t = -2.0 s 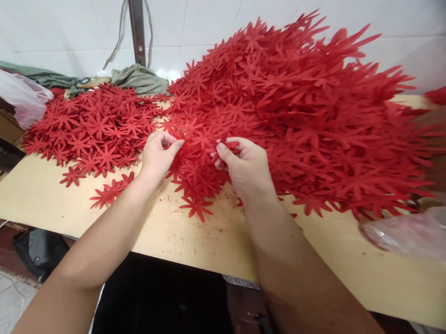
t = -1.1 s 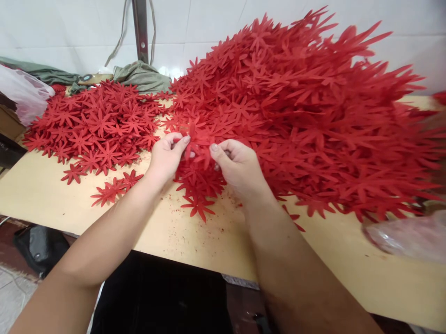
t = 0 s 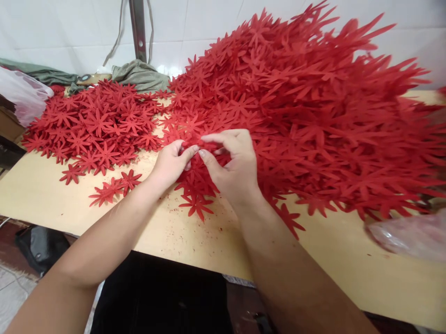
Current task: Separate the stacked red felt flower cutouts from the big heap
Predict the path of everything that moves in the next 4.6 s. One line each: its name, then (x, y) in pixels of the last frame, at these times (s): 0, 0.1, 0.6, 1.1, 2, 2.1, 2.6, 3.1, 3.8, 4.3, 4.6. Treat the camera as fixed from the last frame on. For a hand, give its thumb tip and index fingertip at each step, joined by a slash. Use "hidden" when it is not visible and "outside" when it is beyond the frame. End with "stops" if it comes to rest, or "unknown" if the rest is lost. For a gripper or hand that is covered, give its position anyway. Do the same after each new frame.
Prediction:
red felt flower stack: (199, 151) (198, 151) (205, 144) (204, 145) (179, 139) (178, 137) (196, 142) (201, 143) (203, 150) (198, 149) (204, 152)
left hand: (198, 146)/(191, 155) (201, 146)/(191, 157) (192, 145)/(188, 143) (202, 144)/(203, 138) (173, 127)/(172, 138) (168, 125)/(170, 134) (187, 128)/(186, 136) (194, 136)/(188, 148) (204, 151)/(196, 148) (204, 146)/(194, 156) (206, 152)/(200, 151)
right hand: (201, 152)/(201, 139) (203, 150)/(201, 146) (236, 133)/(240, 135) (210, 147)/(210, 142) (198, 156)/(194, 157) (212, 147)/(207, 147) (209, 148)/(217, 140) (221, 133)/(228, 158) (217, 139)/(221, 146) (198, 149)/(200, 148) (233, 137)/(236, 134)

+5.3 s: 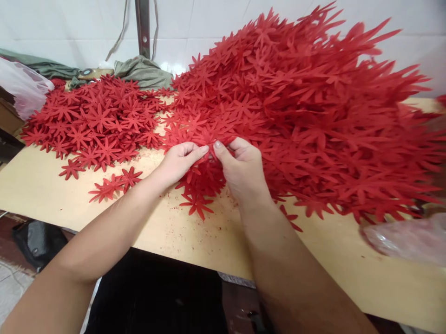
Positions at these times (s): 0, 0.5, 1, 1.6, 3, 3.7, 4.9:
red felt flower stack: (210, 150) (216, 143) (206, 146) (209, 146) (196, 137) (204, 143) (201, 151)
left hand: (213, 147)/(199, 161) (219, 146)/(212, 151) (204, 140)/(195, 147) (211, 137)/(195, 156) (196, 139)/(187, 137) (195, 145)/(192, 138) (218, 155)/(197, 154)
right hand: (212, 140)/(211, 147) (209, 142)/(211, 150) (217, 137)/(215, 142) (211, 142)/(214, 147) (248, 136)/(249, 135) (227, 134)/(220, 137) (206, 149)/(212, 148)

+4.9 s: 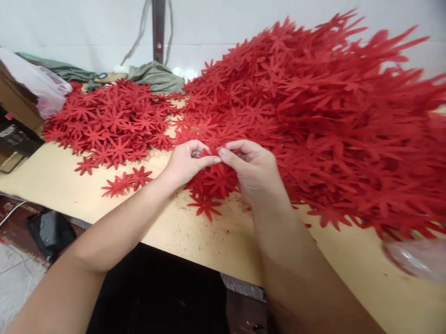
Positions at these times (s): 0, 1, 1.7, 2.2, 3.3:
red felt flower cutout: (117, 186) (118, 189) (114, 174) (211, 132) hidden
red felt flower stack: (140, 176) (140, 176) (144, 176) (158, 198) (198, 145)
left hand: (231, 158)/(209, 156) (133, 194)/(131, 175) (123, 172)/(125, 173) (220, 135)/(219, 127) (201, 137)/(199, 138)

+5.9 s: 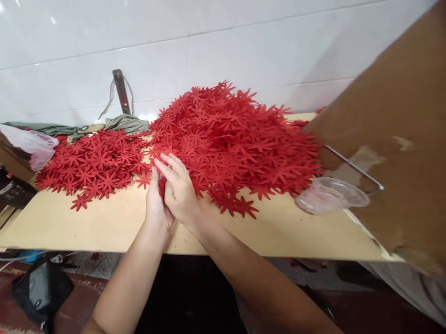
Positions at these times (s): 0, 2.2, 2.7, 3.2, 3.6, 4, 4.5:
red felt flower stack: (162, 186) (190, 182) hidden hidden hidden (182, 166) (175, 173)
right hand: (169, 175)/(157, 158) (197, 160)/(169, 152) (203, 155)/(170, 148) (204, 159)/(174, 151) (188, 158)/(162, 154) (177, 167)/(181, 167) (175, 164)/(180, 173)

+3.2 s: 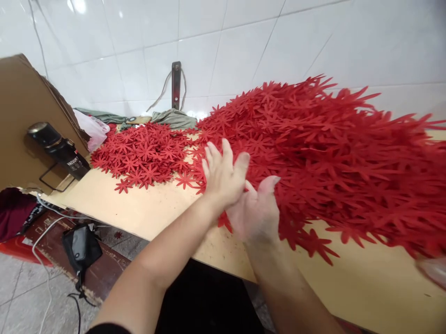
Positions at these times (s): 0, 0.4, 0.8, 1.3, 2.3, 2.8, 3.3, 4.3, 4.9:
red felt flower stack: hidden hidden (240, 172) (226, 177) (217, 164) (213, 167) (208, 159) (202, 168) (213, 165)
left hand: (249, 156)/(228, 141) (236, 152)/(218, 140) (203, 153)/(221, 159) (231, 176)/(226, 177) (216, 163)/(216, 163) (214, 162)/(210, 167) (201, 157)/(197, 164) (204, 158)/(199, 169) (211, 160)/(216, 161)
right hand: (277, 169)/(232, 152) (255, 164)/(217, 153) (236, 171)/(237, 172) (229, 167)/(231, 178) (222, 163)/(217, 167) (215, 163)/(218, 171) (226, 153)/(226, 162) (197, 172)/(208, 170) (217, 169)/(214, 169)

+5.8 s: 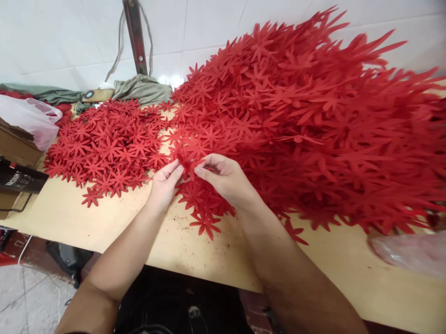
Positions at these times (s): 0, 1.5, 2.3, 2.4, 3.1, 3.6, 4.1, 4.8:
red felt flower stack: (188, 167) (193, 168) (192, 167) (192, 167) (194, 164) (188, 166) (188, 164) (181, 159)
left hand: (187, 166)/(187, 159) (190, 167)/(192, 163) (192, 170)/(188, 161) (194, 172)/(190, 162) (183, 166)/(182, 159) (183, 165)/(182, 162) (187, 168)/(188, 161) (186, 166)/(178, 160)
right hand: (191, 171)/(198, 171) (194, 163)/(201, 164) (192, 165)/(192, 165) (192, 164)/(196, 171) (190, 166)/(197, 167) (186, 169)/(187, 170) (188, 165)/(201, 182) (185, 167)/(196, 179)

